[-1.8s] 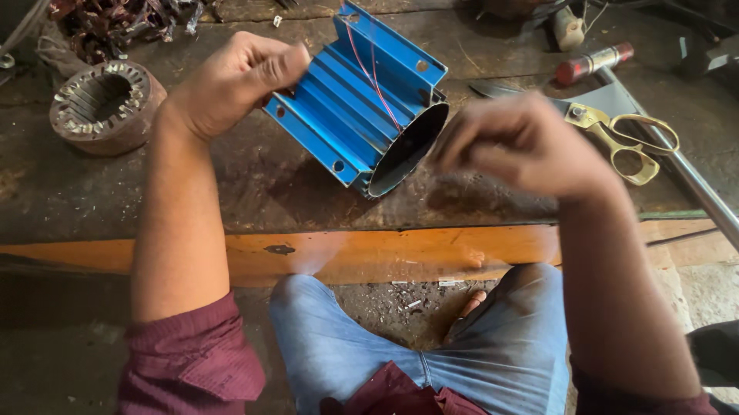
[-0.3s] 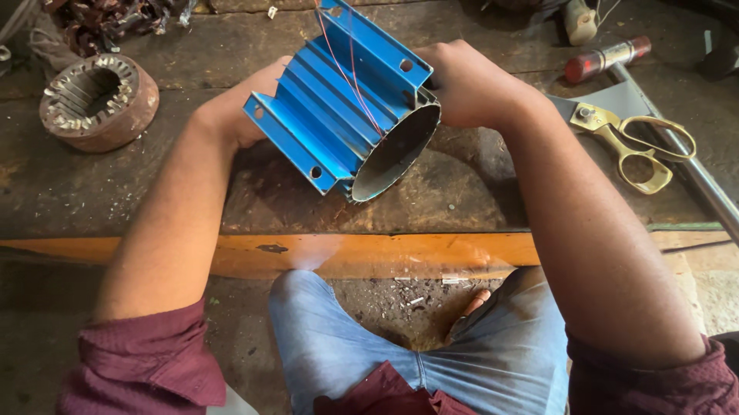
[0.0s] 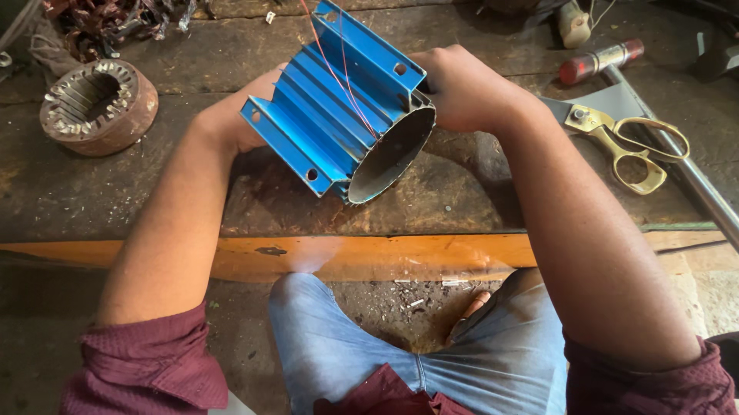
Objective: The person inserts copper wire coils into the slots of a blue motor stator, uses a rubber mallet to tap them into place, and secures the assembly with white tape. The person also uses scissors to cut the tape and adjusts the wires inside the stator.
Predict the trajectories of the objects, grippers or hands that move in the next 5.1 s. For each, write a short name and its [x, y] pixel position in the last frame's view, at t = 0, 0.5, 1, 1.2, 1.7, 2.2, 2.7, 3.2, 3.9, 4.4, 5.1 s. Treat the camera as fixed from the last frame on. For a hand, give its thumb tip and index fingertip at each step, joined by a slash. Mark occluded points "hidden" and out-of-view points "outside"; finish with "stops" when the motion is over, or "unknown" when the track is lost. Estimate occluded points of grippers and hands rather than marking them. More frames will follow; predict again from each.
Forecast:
left hand: [326, 101]/[344, 81] [318, 114]/[336, 93] [313, 113]/[329, 96] [318, 116]/[336, 97] [325, 119]/[342, 99] [328, 110]/[344, 92] [330, 113]/[344, 93] [325, 114]/[341, 93] [335, 105]/[349, 92] [333, 99]/[349, 88] [329, 102]/[340, 82]
right hand: [413, 107]/[406, 84] [429, 168]/[393, 116] [372, 168]/[381, 107] [372, 173]/[380, 115] [383, 168]/[381, 117] [380, 152]/[385, 114] [388, 139]/[397, 121] [404, 136]/[413, 104] [396, 137]/[405, 102] [408, 118]/[420, 103] [392, 145]/[401, 118]

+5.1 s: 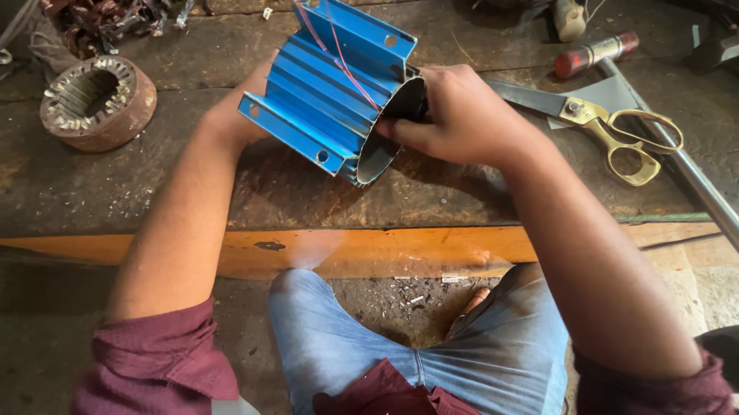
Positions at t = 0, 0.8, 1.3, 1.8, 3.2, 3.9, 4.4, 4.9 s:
blue finned motor stator housing: [335, 92] [337, 94] [348, 93] [341, 95] [352, 91] [366, 59] [344, 60] [334, 59]
left hand: [325, 94]/[335, 75] [323, 107]/[335, 76] [324, 106]/[333, 91] [322, 103]/[333, 83] [354, 33]/outside [347, 38]/outside [357, 108]/[335, 58] [327, 104]/[327, 68]
right hand: [387, 133]/[395, 107] [383, 137]/[391, 95] [387, 132]/[379, 98] [392, 142]/[371, 111] [413, 74]/[402, 52] [418, 89]/[378, 9] [372, 83]/[352, 32] [384, 68]/[356, 42]

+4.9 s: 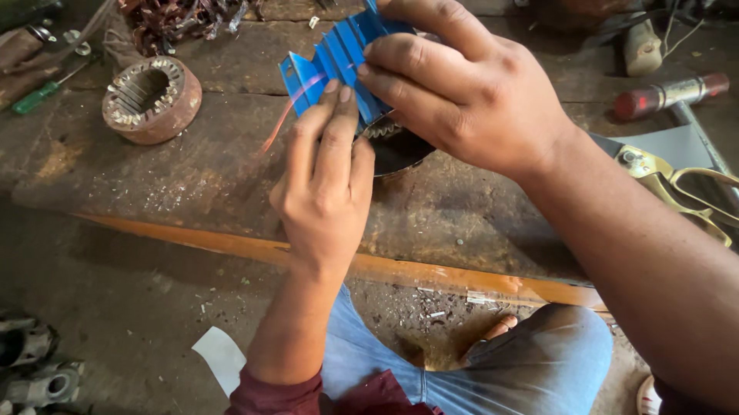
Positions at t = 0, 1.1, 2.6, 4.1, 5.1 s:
blue finned motor stator housing: [358, 86] [389, 115] [367, 89] [338, 111] [372, 94]
left hand: [350, 127]/[349, 95] [406, 120]/[386, 72] [356, 101]/[361, 78] [272, 110]/[284, 120] [373, 134]/[329, 70]
right hand: [408, 97]/[378, 73] [417, 88]/[413, 65] [385, 123]/[364, 55] [411, 112]/[379, 67] [363, 129]/[327, 66]

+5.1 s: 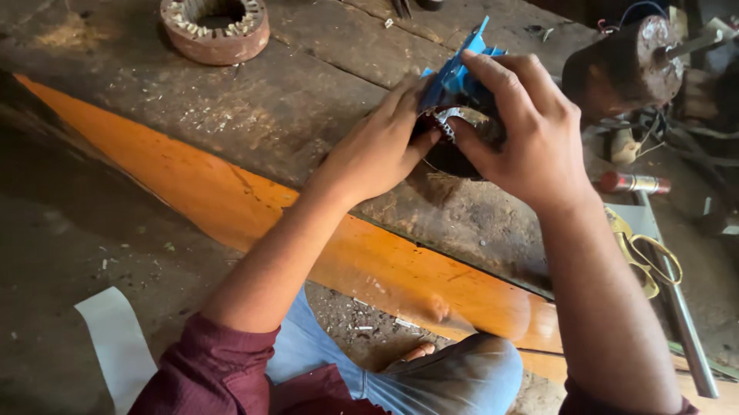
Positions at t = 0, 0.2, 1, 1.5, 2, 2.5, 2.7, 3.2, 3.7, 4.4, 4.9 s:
blue finned motor stator housing: [462, 101] [456, 100] [467, 99] [473, 95] [475, 82] [464, 80] [460, 78] [465, 83] [481, 78] stops
left hand: [434, 135]/[423, 69] [432, 128]/[415, 73] [436, 133]/[428, 71] [437, 131]/[433, 72] [435, 133]/[429, 72] [428, 140]/[420, 94] [433, 137]/[418, 97] [436, 137]/[413, 108] [407, 140]/[390, 92] [443, 82]/outside outside
right hand: [459, 123]/[473, 62] [443, 109]/[463, 80] [458, 105]/[478, 89] [462, 110]/[477, 83] [463, 107]/[477, 77] [468, 110]/[480, 81] [464, 115]/[477, 84] [459, 118]/[478, 87] [510, 123]/[554, 71] [708, 148]/[726, 123] outside

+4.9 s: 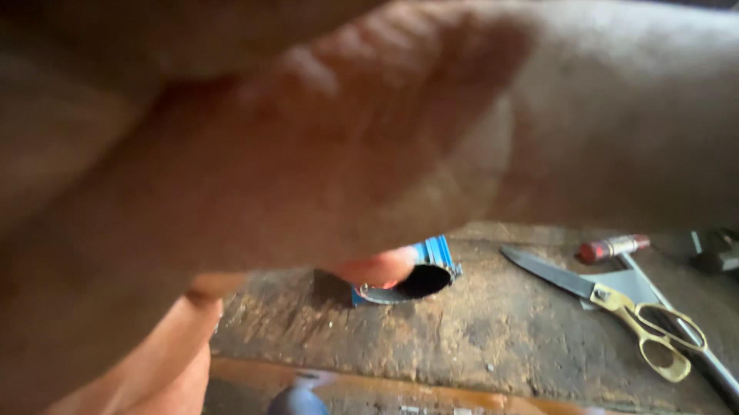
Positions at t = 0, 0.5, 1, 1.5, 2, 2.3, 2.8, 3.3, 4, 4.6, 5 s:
blue finned motor stator housing: [404, 267] [404, 267] [404, 267] [404, 267] [390, 213] [391, 222] [395, 224] [408, 230] [457, 232] [406, 239] [399, 240]
left hand: [303, 236]/[265, 138] [301, 171]/[259, 59] [314, 228]/[276, 123] [369, 306]/[329, 159] [386, 260]/[381, 203] [390, 266]/[384, 206] [388, 269]/[359, 211] [401, 268]/[374, 182] [463, 224]/[443, 174] [387, 228]/[382, 197] [382, 212]/[377, 189]
right hand: [640, 161]/[649, 124] [666, 131]/[675, 94] [640, 198]/[646, 165] [505, 259]/[518, 189] [444, 237]/[436, 204] [448, 240]/[437, 208] [447, 245]/[438, 209] [458, 258]/[455, 207] [472, 238]/[478, 210] [455, 254]/[450, 238] [455, 255]/[451, 239]

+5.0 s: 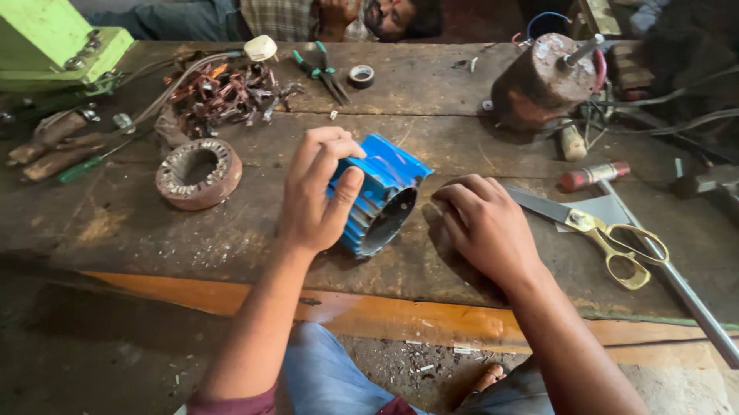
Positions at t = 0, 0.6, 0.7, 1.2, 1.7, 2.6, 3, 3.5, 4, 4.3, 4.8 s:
blue finned motor stator housing: [376, 194] [383, 192] [380, 193] [387, 193] [389, 192] [388, 191] [395, 182] [393, 182] [393, 188] [395, 188] [390, 191]
left hand: [365, 171]/[361, 150] [352, 177]/[351, 131] [342, 184]/[332, 129] [347, 228]/[346, 200] [348, 226]/[338, 201] [350, 228]/[329, 190] [341, 219]/[332, 188] [343, 192]/[337, 158] [341, 161]/[358, 155] [342, 169]/[347, 167] [349, 168]/[362, 159]
right hand: [445, 213]/[440, 198] [451, 202]/[449, 189] [458, 196]/[457, 181] [454, 182]/[447, 162] [470, 187]/[453, 152] [452, 206]/[447, 189] [455, 208]/[443, 185] [446, 191]/[458, 149] [442, 216]/[430, 170] [438, 213]/[430, 170] [415, 214]/[426, 160]

